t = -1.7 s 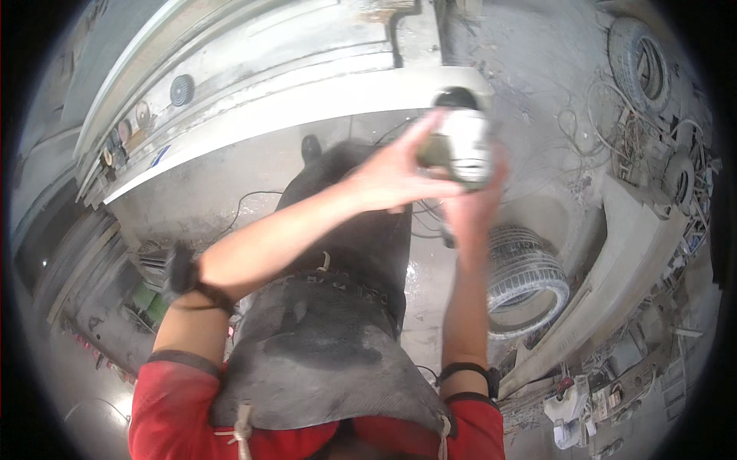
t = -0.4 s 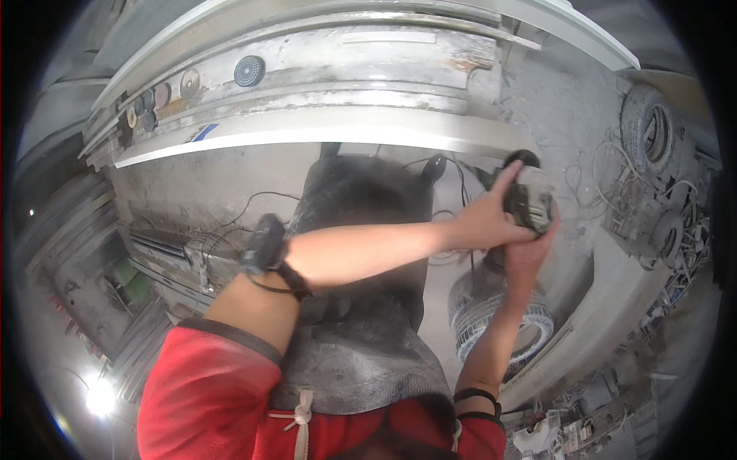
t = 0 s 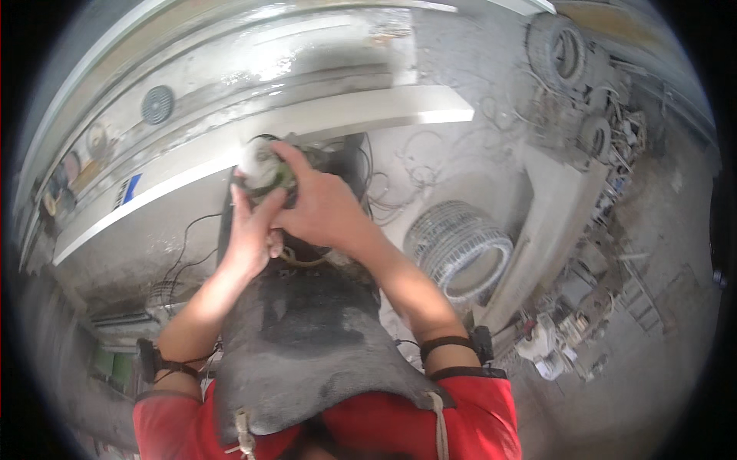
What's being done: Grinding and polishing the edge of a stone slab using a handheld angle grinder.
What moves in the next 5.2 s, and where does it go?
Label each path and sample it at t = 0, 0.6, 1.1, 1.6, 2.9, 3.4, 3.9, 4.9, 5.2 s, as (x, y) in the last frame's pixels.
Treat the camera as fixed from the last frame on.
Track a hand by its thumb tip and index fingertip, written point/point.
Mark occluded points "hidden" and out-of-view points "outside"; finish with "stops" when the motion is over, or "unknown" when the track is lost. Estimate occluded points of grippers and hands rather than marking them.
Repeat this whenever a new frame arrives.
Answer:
angle grinder: (265, 172) (523, 144) (481, 141) (283, 177) (240, 192) (252, 191) (101, 259) (131, 238) (262, 183)
thin yellow water hose: (299, 263) hidden hidden (291, 267) hidden hidden (123, 304) (152, 288) hidden
left hand: (280, 190)/(261, 165) (517, 152)/(493, 130) (470, 131)/(447, 122) (251, 193)/(256, 165) (254, 226)/(224, 170) (265, 225)/(229, 162) (113, 277)/(93, 245) (154, 259)/(142, 219) (265, 232)/(242, 157)
right hand: (284, 211)/(289, 146) (520, 163)/(530, 137) (477, 169)/(491, 126) (289, 216)/(302, 146) (233, 213)/(261, 178) (248, 207)/(273, 175) (110, 278)/(100, 248) (155, 252)/(154, 215) (255, 205)/(283, 181)

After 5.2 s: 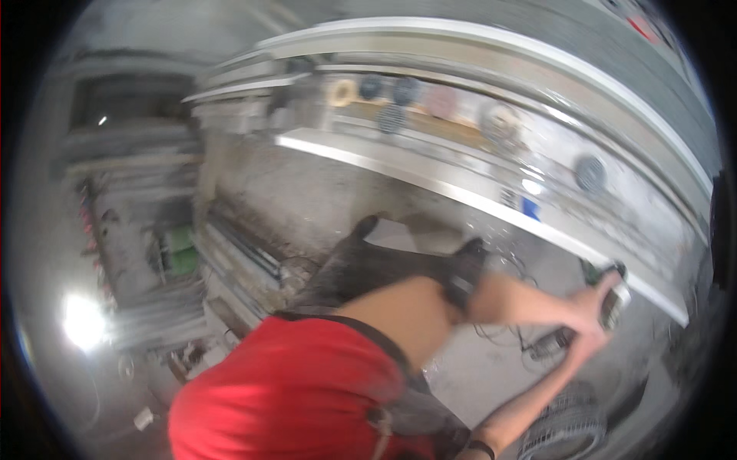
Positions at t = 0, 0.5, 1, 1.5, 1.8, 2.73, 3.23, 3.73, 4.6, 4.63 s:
angle grinder: (609, 304) (366, 192) (293, 180) (284, 171) (299, 179) (269, 161) (374, 203) (293, 119) (270, 120) (272, 119)
thin yellow water hose: hidden hidden hidden hidden hidden (251, 196) hidden hidden (277, 206) (278, 205)
left hand: (598, 339)/(607, 275) (365, 226)/(360, 169) (278, 204)/(296, 166) (277, 198)/(286, 158) (300, 208)/(301, 161) (264, 185)/(274, 149) (354, 233)/(379, 175) (249, 169)/(259, 157) (272, 176)/(278, 166) (272, 175)/(278, 165)
right hand: (587, 313)/(608, 310) (355, 215)/(393, 193) (273, 200)/(310, 176) (272, 192)/(297, 161) (292, 202)/(317, 176) (259, 180)/(280, 155) (354, 213)/(395, 211) (274, 144)/(306, 93) (255, 111)/(275, 113) (258, 109)/(278, 113)

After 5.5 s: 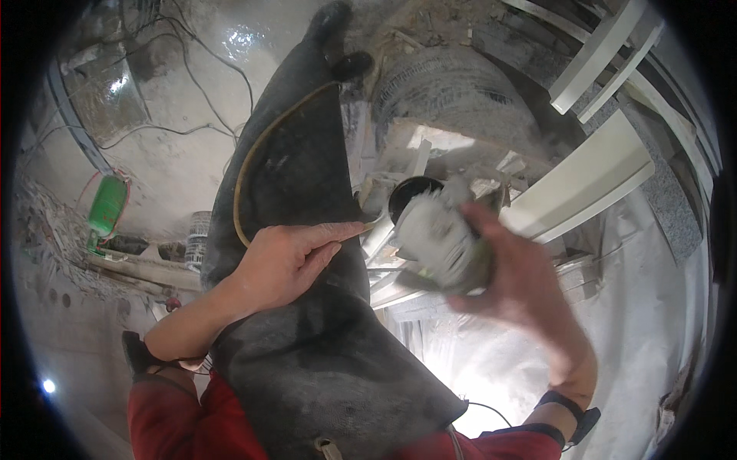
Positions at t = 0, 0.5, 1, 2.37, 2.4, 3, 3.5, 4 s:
angle grinder: (442, 238) (437, 242) (478, 170) (423, 259) (423, 257) (464, 193) (457, 222) (460, 202)
left hand: (334, 248)/(355, 226) (331, 249)/(353, 226) (335, 248)/(357, 228) (336, 242)/(355, 221) stops
right hand: (460, 294)/(462, 217) (460, 297)/(460, 213) (491, 195)/(488, 153) (440, 314)/(444, 248) (441, 313)/(444, 246) (480, 223)/(476, 169) (462, 272)/(472, 187) (474, 241)/(479, 171)

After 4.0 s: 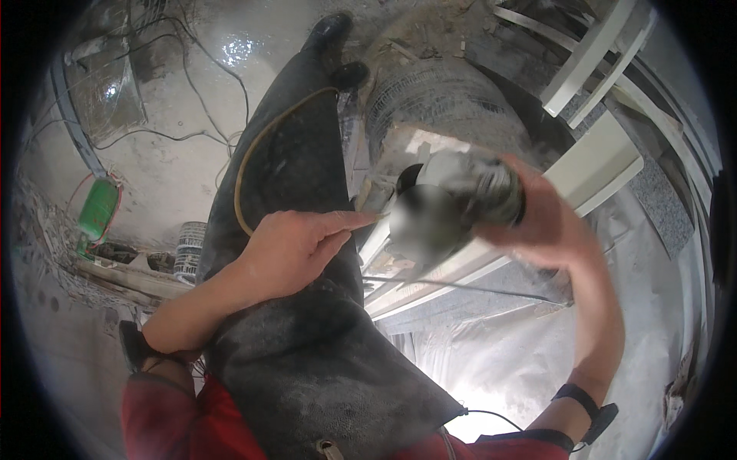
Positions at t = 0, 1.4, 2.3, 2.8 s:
angle grinder: (463, 198) (472, 184) (438, 233) (472, 165)
thin yellow water hose: (253, 144) (258, 134) (256, 129) (261, 123)
right hand: (479, 235)/(479, 169) (481, 217)/(482, 164) (460, 286)/(460, 209) (482, 181)/(478, 151)

